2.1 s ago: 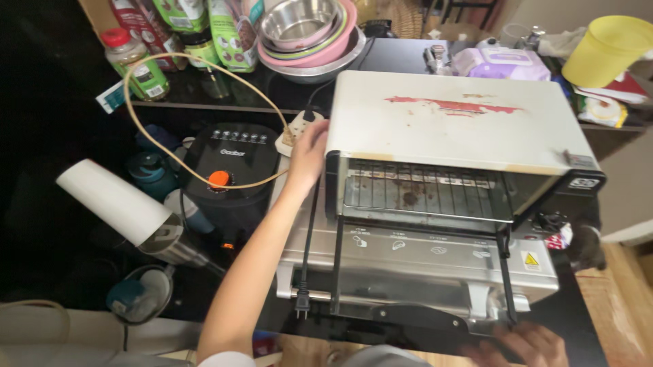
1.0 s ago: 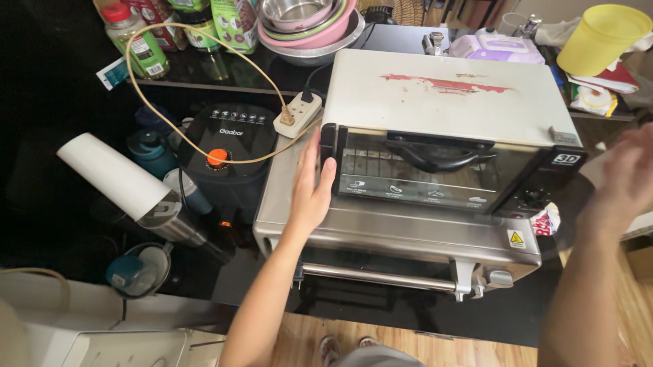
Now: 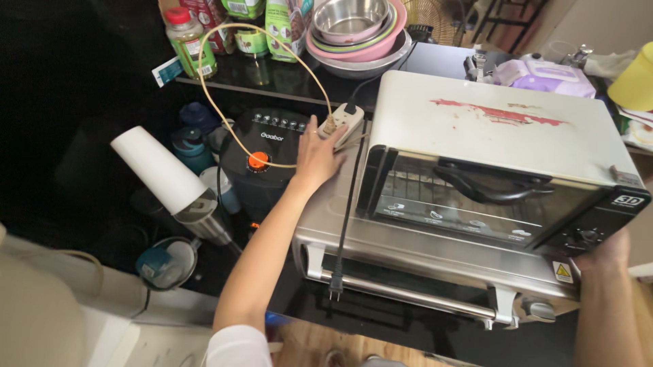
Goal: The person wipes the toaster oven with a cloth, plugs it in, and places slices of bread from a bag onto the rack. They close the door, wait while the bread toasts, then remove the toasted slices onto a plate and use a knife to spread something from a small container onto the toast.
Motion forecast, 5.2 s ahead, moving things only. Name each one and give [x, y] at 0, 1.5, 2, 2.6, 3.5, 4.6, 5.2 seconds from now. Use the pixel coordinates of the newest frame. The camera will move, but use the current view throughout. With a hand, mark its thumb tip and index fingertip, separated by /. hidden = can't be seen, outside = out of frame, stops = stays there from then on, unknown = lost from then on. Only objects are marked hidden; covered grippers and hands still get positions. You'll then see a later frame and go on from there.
white toaster oven: [505, 158] [501, 165] [496, 170] [452, 164] [491, 161] stops
white power strip: [342, 124] [326, 117] [345, 128] [481, 176] stops
white cloth: [612, 65] [612, 65] [612, 65] [612, 65] [612, 65] [612, 65] [585, 75]
left hand: [344, 154]/[343, 126] [330, 145]/[320, 96] [336, 156]/[335, 120] [357, 200]/[341, 175] [465, 342]/[461, 335] outside outside
right hand: [617, 189]/[591, 169] [614, 191]/[583, 178] [610, 214]/[584, 204] [563, 213]/[544, 213] [595, 240]/[596, 245] outside [648, 95]/outside

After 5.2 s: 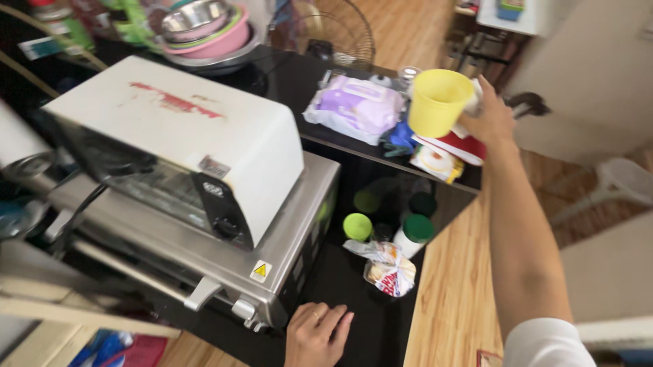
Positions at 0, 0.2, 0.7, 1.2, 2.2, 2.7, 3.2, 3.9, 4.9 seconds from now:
white cloth: [473, 97] [491, 83] [574, 67] [445, 92] [172, 79] [274, 47] [98, 119] [279, 219] [313, 213]
left hand: [349, 314]/[343, 308] [350, 310]/[343, 303] [355, 312]/[347, 304] [256, 282]/[250, 275] [79, 232]/[76, 223] [81, 225]/[79, 217] [80, 227]/[77, 221] [102, 239]/[97, 233] [153, 245]/[149, 240]
right hand: [459, 115]/[483, 84] [482, 96]/[496, 86] [586, 76]/[606, 76] [430, 105]/[445, 75] [97, 108]/[57, 75] [182, 64]/[190, 33] [38, 134]/outside [190, 253]/[179, 234] [252, 245]/[215, 214]

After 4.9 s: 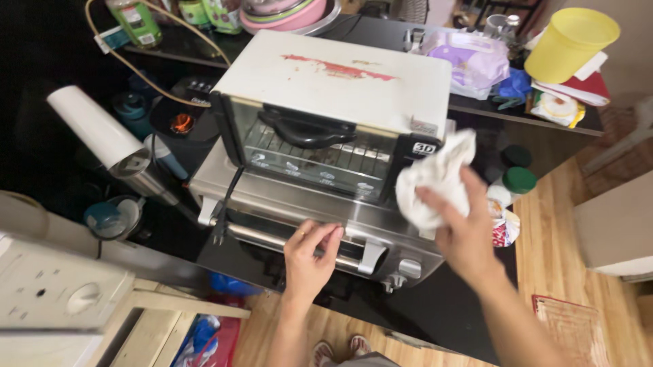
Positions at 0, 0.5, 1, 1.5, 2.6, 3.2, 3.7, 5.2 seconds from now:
white cloth: [434, 183] [445, 161] [463, 157] [503, 81] [158, 146] [170, 98] [210, 39] [532, 253]
left hand: [339, 227]/[336, 222] [358, 230]/[355, 224] [354, 233]/[352, 228] [355, 237]/[353, 230] [190, 171]/[141, 136] [192, 122]/[164, 74] [234, 40]/[230, 20] [518, 305]/[521, 231]
right hand: [445, 215]/[421, 187] [421, 188]/[404, 173] [448, 172]/[464, 144] [475, 95]/[492, 70] [337, 172]/[348, 147] [381, 154]/[389, 136] [381, 154]/[388, 138] [530, 292]/[556, 265]

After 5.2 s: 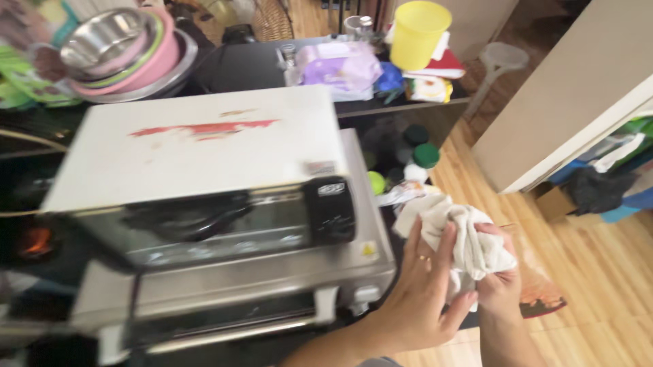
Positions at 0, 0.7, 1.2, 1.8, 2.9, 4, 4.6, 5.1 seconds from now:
white cloth: [459, 236] [477, 8] [445, 32] [446, 38] stops
left hand: [468, 297]/[444, 230] [437, 242]/[428, 213] [435, 237]/[426, 208] [439, 237]/[434, 218] outside outside [360, 344]/[356, 341] [420, 223]/[418, 221]
right hand: [471, 264]/[480, 230] [472, 11]/outside [458, 11]/[444, 6] [516, 81]/[513, 78] outside outside [390, 246]/[382, 257] [413, 197]/[413, 189]

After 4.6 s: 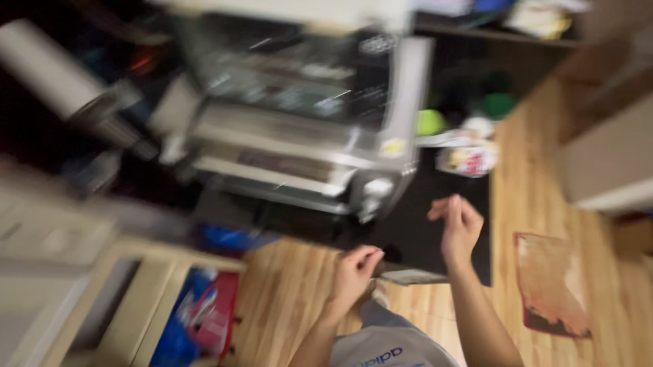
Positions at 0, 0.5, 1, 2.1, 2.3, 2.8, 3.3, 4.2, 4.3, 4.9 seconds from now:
plastic bread bag: [466, 154] [485, 174] [496, 170] [484, 185] [507, 184] [508, 186] [495, 210] [486, 218] [477, 218] [483, 211]
left hand: [381, 253]/[378, 250] [492, 203]/[491, 200] [493, 189]/[481, 181] [470, 183]/[473, 177] [484, 182]/[492, 166] [515, 194]/[511, 180] [474, 182]/[482, 182] [462, 200]/[467, 196] [454, 194]/[461, 194] [454, 212]/[454, 203]
right hand: [453, 197]/[438, 204] [499, 183]/[504, 176] [494, 195]/[496, 184] [492, 184]/[495, 180] [519, 177]/[510, 173] [518, 179]/[520, 176] [525, 204]/[510, 198] [501, 209]/[503, 198] [489, 213]/[496, 198] [513, 207]/[510, 185]

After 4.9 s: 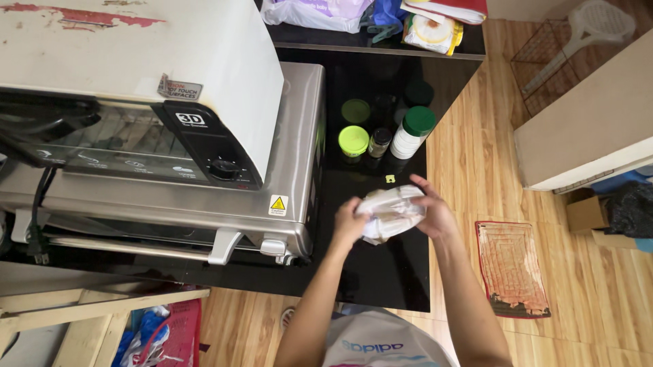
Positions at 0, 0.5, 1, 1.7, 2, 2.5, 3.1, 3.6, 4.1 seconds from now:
plastic bread bag: [391, 212] [384, 211] [381, 204] [389, 205] [383, 204] [380, 203] [370, 204] stops
slice of bread: hidden hidden hidden hidden hidden [375, 205] [383, 204] [408, 211] [356, 240]
left hand: [367, 216]/[366, 206] [365, 207]/[358, 192] [362, 213]/[360, 189] [365, 215]/[371, 194] [365, 218]/[361, 194] [365, 215]/[356, 201] [328, 236]/[324, 228] [35, 136]/[29, 128] [38, 150]/[52, 150]
right hand: [415, 203]/[409, 180] [393, 204]/[391, 190] [406, 205]/[395, 187] [385, 213]/[374, 203] [393, 202]/[380, 189] [375, 210]/[365, 199] [412, 204]/[401, 195] [424, 224]/[432, 213] [372, 259]/[382, 258]

